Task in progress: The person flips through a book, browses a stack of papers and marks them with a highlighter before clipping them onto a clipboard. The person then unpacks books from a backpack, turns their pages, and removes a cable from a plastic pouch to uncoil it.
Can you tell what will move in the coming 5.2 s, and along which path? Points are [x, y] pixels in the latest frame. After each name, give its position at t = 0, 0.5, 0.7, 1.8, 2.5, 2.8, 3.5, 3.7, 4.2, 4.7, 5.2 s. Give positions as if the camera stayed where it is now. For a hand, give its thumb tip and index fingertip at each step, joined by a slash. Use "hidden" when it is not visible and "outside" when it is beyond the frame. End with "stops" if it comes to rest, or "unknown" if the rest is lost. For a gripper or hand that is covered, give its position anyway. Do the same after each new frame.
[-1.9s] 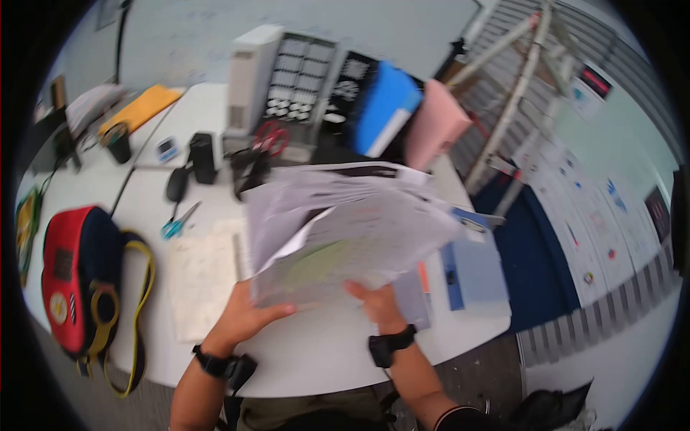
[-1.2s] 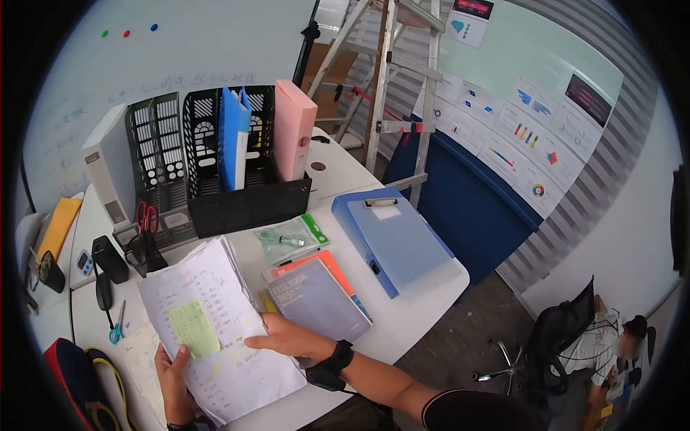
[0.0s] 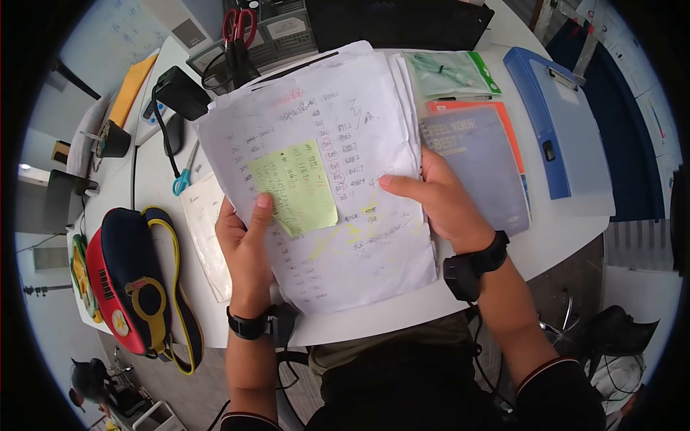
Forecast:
left hand: [266, 195]/[261, 180] [259, 194]/[263, 181] [256, 194]/[264, 181] [234, 195]/[259, 179] [227, 197]/[257, 180] [225, 198]/[254, 176] [222, 196]/[256, 176] [225, 195]/[257, 177] [256, 202]/[260, 179] [268, 200]/[261, 178] [316, 215]/[253, 168]

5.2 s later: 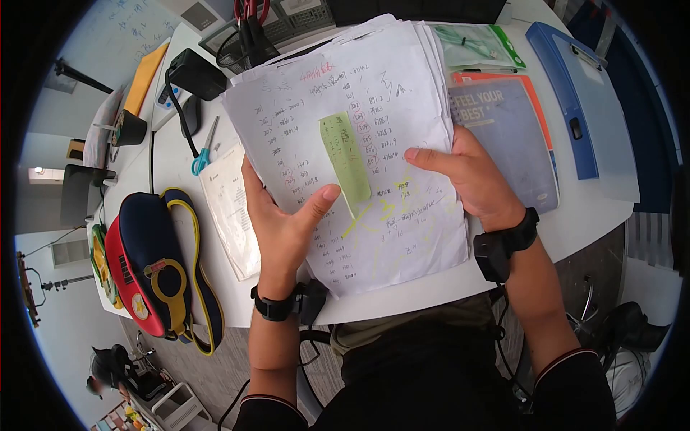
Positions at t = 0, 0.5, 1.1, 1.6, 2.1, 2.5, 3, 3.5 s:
stack of white papers with green sticky note: [350, 156] [349, 157] [351, 158] [352, 159] [351, 158] [366, 123] [344, 64] [395, 65]
left hand: [340, 185]/[273, 140] [350, 194]/[271, 136] [349, 191]/[269, 135] [333, 180]/[268, 134] [295, 167]/[273, 138] [312, 182]/[332, 171] [294, 189]/[299, 187] [295, 219]/[286, 194]
right hand: [411, 152]/[394, 125] [412, 152]/[397, 125] [412, 152]/[395, 127] [413, 150]/[395, 128] [412, 152]/[398, 121] [436, 125]/[425, 96] [413, 151]/[413, 114] [444, 145]/[444, 117]

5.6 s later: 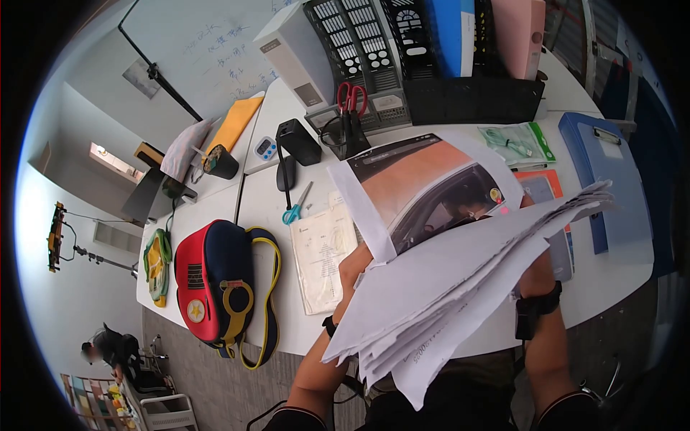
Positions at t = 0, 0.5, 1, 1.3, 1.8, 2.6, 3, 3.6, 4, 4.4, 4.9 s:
stack of white papers with green sticky note: [453, 269] [455, 273] [465, 272] [473, 253] [479, 245] [459, 219] [448, 204] [439, 201] [419, 253] [389, 274] [405, 260]
right hand: [499, 241]/[504, 196] [531, 243]/[535, 180] [549, 215]/[514, 165] [546, 162]/[502, 161] [479, 164]/[471, 156] [494, 123]/[463, 81] [522, 116]/[495, 90] [539, 66]/[479, 81] [578, 115]/[504, 100] [491, 263]/[465, 190] [479, 260]/[455, 195]

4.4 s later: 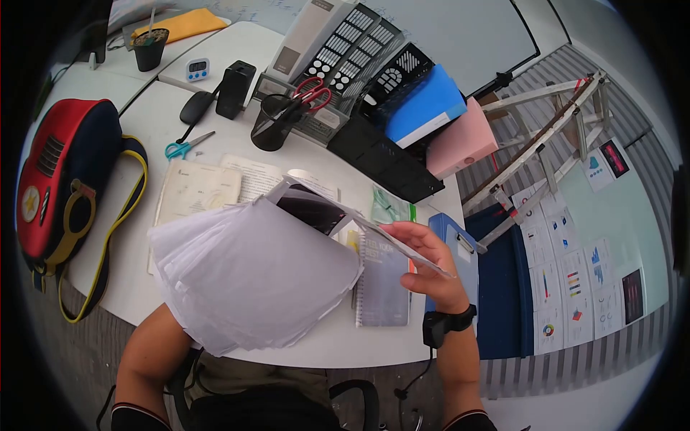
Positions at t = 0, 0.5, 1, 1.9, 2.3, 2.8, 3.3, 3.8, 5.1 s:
stack of white papers with green sticky note: [280, 264] [303, 257] [291, 261] [372, 210] [393, 253] [373, 217] [392, 237] [377, 219] [320, 199]
left hand: [258, 240]/[261, 219] [260, 247]/[253, 209] [267, 254]/[265, 220] [292, 247]/[292, 244] [277, 250]/[289, 241] [301, 272]/[294, 241] [291, 264]/[296, 249] [301, 260]/[298, 244] [288, 245]/[283, 228]
right hand: [401, 282]/[395, 224] [367, 280]/[375, 223] [355, 271]/[363, 226] [389, 238]/[394, 213] [417, 261]/[405, 235] [385, 254]/[399, 218] [399, 250]/[410, 230] [353, 248]/[361, 231] [350, 268]/[342, 250]

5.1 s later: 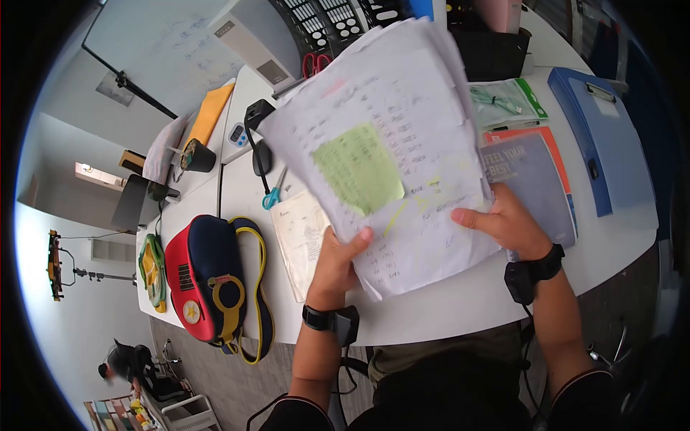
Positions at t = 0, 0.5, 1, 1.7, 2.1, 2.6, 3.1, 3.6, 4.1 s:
stack of white papers with green sticky note: [383, 162] [389, 199] [412, 236] [417, 240] [422, 244] [427, 255] [450, 273] [423, 281] [431, 268]
left hand: [373, 231]/[374, 208] [347, 217]/[345, 197] [337, 236]/[344, 202] [327, 219]/[333, 193] [329, 218]/[339, 195] [331, 218]/[333, 192] [360, 222]/[356, 212] [364, 217]/[364, 194] [385, 243]/[395, 225]
right hand: [456, 217]/[446, 196] [453, 240]/[436, 211] [458, 223]/[440, 190] [453, 202]/[440, 192] [458, 193]/[451, 171] [444, 224]/[432, 208] [465, 218]/[444, 178] [450, 206]/[441, 187] [470, 179]/[466, 167]

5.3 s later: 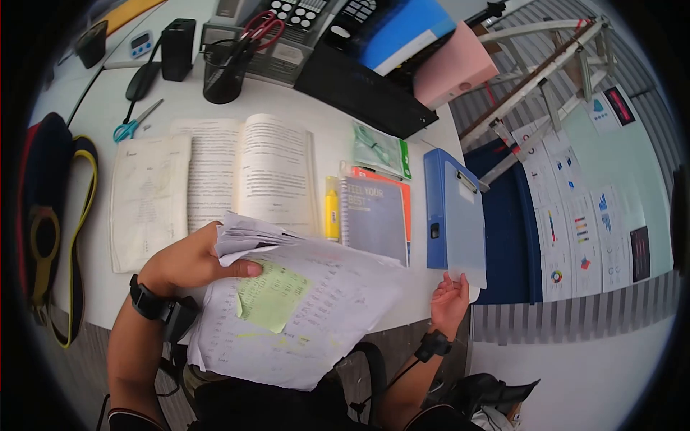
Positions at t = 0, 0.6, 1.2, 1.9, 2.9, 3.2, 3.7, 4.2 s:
stack of white papers with green sticky note: [291, 302] [273, 321] [264, 249] [299, 240] [307, 263] [307, 258] [309, 247] [306, 242]
translucent clipboard: [466, 226] [423, 213] [350, 238] hidden [307, 151] [301, 149] [272, 152] [269, 153]
left hand: [260, 275]/[265, 239] [199, 262]/[209, 229] [226, 206]/[232, 181] [251, 211]/[250, 189] [270, 157]/[264, 145] [267, 155]/[259, 150] [258, 149]/[250, 148] [253, 150]/[246, 151]
right hand: [466, 276]/[455, 276] [410, 306]/[406, 280] [298, 393]/[275, 366] [332, 308]/[332, 283] [343, 314]/[344, 290] [346, 307]/[345, 284] [354, 297]/[354, 275] [346, 292]/[350, 270]

